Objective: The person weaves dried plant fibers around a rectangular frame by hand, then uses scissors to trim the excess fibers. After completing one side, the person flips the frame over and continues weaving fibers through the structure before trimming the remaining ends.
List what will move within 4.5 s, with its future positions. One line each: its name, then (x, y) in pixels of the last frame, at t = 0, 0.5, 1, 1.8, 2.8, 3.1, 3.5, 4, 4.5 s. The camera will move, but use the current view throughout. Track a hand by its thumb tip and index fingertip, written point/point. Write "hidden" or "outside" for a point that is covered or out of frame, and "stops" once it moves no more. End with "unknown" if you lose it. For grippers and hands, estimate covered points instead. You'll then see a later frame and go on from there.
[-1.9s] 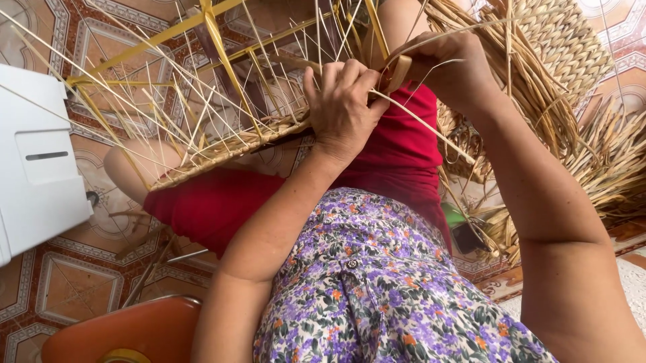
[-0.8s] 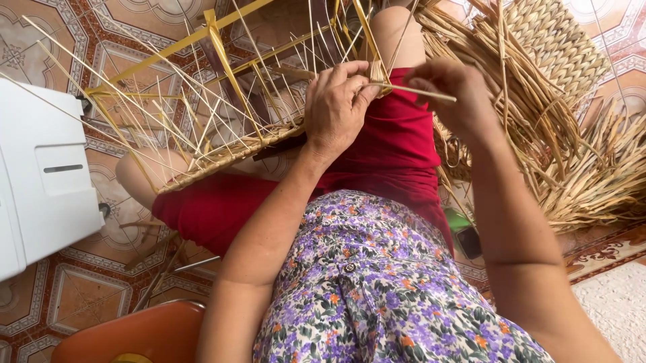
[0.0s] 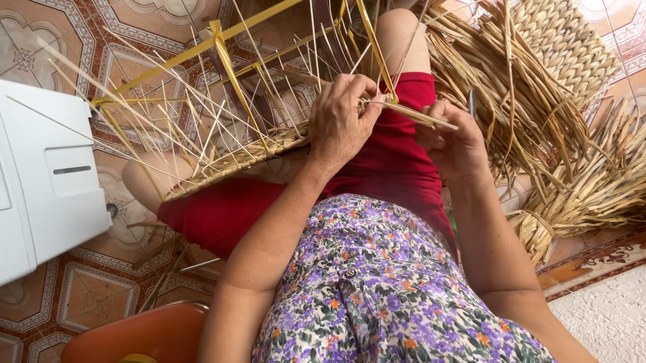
yellow rectangular basket frame with woven base: (247, 113) (245, 113) (243, 108) (243, 107) (258, 93) (240, 83) (232, 96) (233, 100) (242, 99)
thick dried fiber strand: (419, 117) (420, 104) (387, 56) (407, 88) hidden hidden hidden hidden hidden
left hand: (384, 98)/(373, 99) (378, 90)/(374, 89) (378, 102)/(370, 91) (374, 87)/(366, 87) (284, 59)/(281, 53) (293, 30)/(275, 28) (288, 38)/(273, 39) (219, 54)/(187, 29) (208, 98)/(178, 81)
right hand: (451, 112)/(441, 124) (430, 112)/(429, 85) (380, 67)/(380, 67) (411, 86)/(421, 77) (349, 30)/(357, 7) outside (326, 7)/outside outside (243, 83)/(235, 43)

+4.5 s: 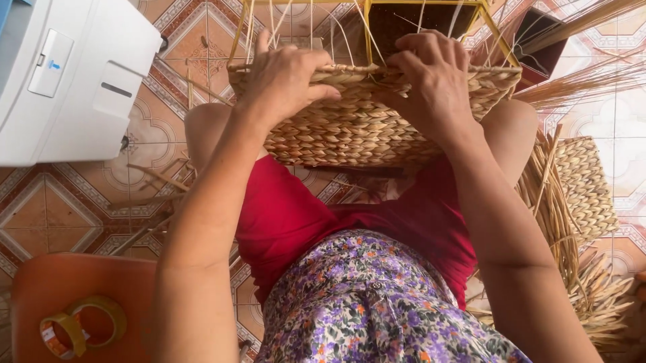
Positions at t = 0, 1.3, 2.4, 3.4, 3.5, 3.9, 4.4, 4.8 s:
yellow rectangular basket frame with woven base: (368, 106) (366, 106) (352, 101) (379, 110) (377, 111) (377, 113) (381, 109) (377, 103)
left hand: (339, 92)/(325, 67) (252, 90)/(252, 84) (269, 90)/(266, 76) (378, 82)/(372, 78) (380, 82)/(372, 79) (364, 107)/(351, 94) (377, 69)/(369, 45) (441, 80)/(418, 73)
right hand: (379, 95)/(396, 63) (272, 99)/(293, 88) (409, 10)/(408, 2) (396, 89)/(402, 70) (395, 86)/(401, 70) (392, 103)/(407, 80) (562, 84)/(563, 82) (510, 100)/(530, 91)

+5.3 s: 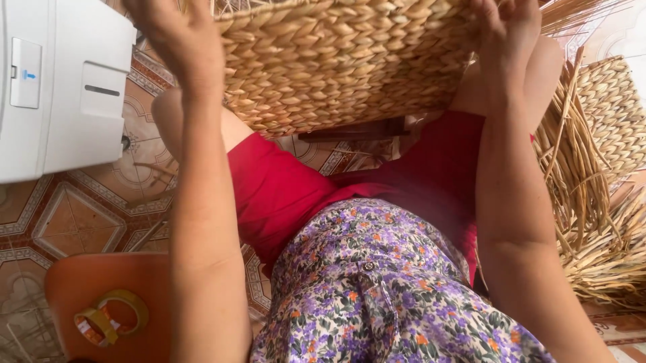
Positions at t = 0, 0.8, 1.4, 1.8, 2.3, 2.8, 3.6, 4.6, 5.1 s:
yellow rectangular basket frame with woven base: (343, 55) (343, 43) (298, 89) (336, 93) (346, 113) (345, 110) (336, 92) (341, 95) (355, 118)
metal scissors: hidden hidden hidden hidden hidden hidden (482, 194) (470, 173) (592, 216)
thick dried fiber strand: hidden hidden (446, 73) (446, 73) (446, 73) (446, 73) (386, 54) (390, 49) (460, 65)
left hand: outside outside (171, 190)/(179, 196) (234, 202)/(239, 202) (258, 219)/(260, 212) (104, 184)/(108, 163) (445, 122)/(449, 116) (467, 123)/(465, 122) (501, 70)/(488, 54)
right hand: (477, 4)/outside outside (473, 111)/(475, 74) (489, 138)/(520, 92) (542, 169)/(543, 164) (477, 185)/(497, 179) (483, 225)/(496, 196) (466, 198)/(483, 171) (556, 219)/(576, 209)

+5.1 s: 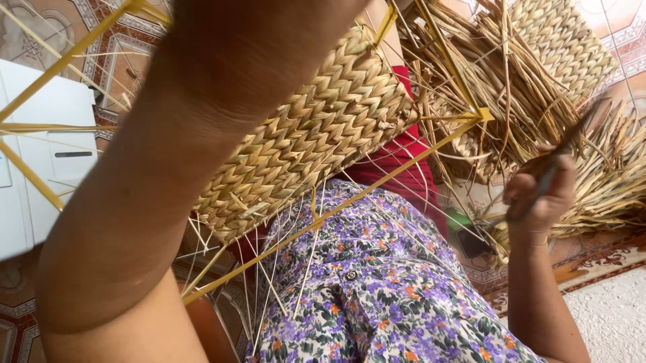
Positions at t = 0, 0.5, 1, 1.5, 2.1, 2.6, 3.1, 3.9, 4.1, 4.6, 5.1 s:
yellow rectangular basket frame with woven base: (288, 131) (288, 131) (288, 131) (288, 131) (271, 125) (267, 127) (266, 124) (268, 117) stops
metal scissors: (557, 161) (617, 94) (616, 69) (537, 143) (434, 163) (390, 121) (384, 121) (371, 86) (360, 83) (351, 78) (367, 81)
thick dried fiber strand: (373, 47) (464, 44) (590, 41) (487, 107) (489, 156) hidden hidden hidden hidden hidden hidden
left hand: (396, 48)/(378, 35) outside (510, 104)/(528, 83) (348, 26)/(349, 27) (367, 63)/(360, 62) (364, 71)/(359, 65) (359, 29)/(356, 32) (333, 12)/(325, 11) (332, 11)/(325, 10) (333, 14)/(327, 14) outside
right hand: (523, 173)/(541, 158) outside (621, 44)/(632, 19) (521, 135)/(521, 136) (435, 197)/(447, 163) (396, 159)/(402, 116) (394, 156)/(393, 115) (377, 136)/(384, 91) (363, 128)/(375, 79) (356, 120)/(365, 74) (370, 128)/(376, 78)

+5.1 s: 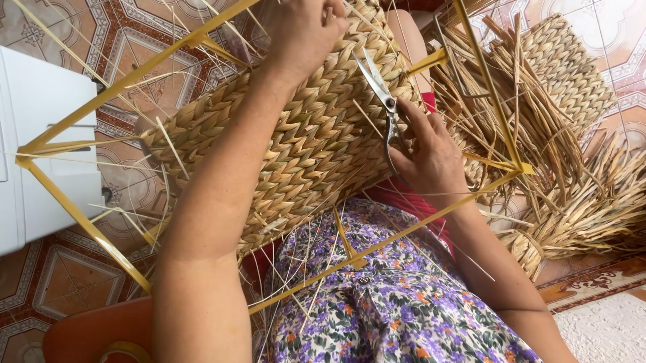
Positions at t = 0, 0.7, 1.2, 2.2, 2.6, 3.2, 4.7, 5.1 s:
metal scissors: (391, 104) (385, 77) (419, 172) (416, 168) (409, 172) (403, 168) (460, 184) (457, 186)
left hand: (345, 20)/(338, 21) (357, 21)/(350, 26) (363, 55)/(365, 59) (382, 132)/(375, 126) (382, 131)/(376, 126) (382, 131)/(377, 126) (398, 111)/(397, 106) (397, 148)/(402, 141)
right hand: (389, 148)/(400, 102) (385, 119)/(398, 76) (427, 207)/(428, 165) (428, 203)/(427, 163) (421, 199)/(421, 166) (413, 194)/(414, 160) (458, 210)/(465, 185) (463, 217)/(469, 183)

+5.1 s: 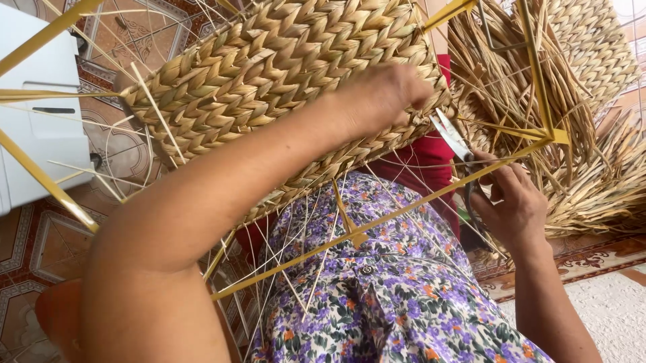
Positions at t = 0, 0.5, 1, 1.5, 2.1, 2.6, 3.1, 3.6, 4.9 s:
metal scissors: (468, 158) (455, 152) (444, 148) (470, 155) (449, 143) (461, 147) (411, 135) (400, 129) (414, 148)
left hand: (406, 114)/(412, 106) (421, 111)/(422, 103) (426, 93)/(421, 93) (412, 74)/(414, 75) (422, 92)/(417, 87) (393, 49)/(391, 53) (356, 95)/(352, 86) (358, 93)/(353, 85) (352, 118)/(349, 111)
right hand: (472, 192)/(482, 155) (458, 175)/(468, 144) (447, 168)/(454, 140) (470, 181)/(483, 147) (450, 167)/(460, 136) (453, 176)/(468, 145) (421, 171)/(422, 129) (414, 162)/(408, 121) (436, 187)/(419, 148)

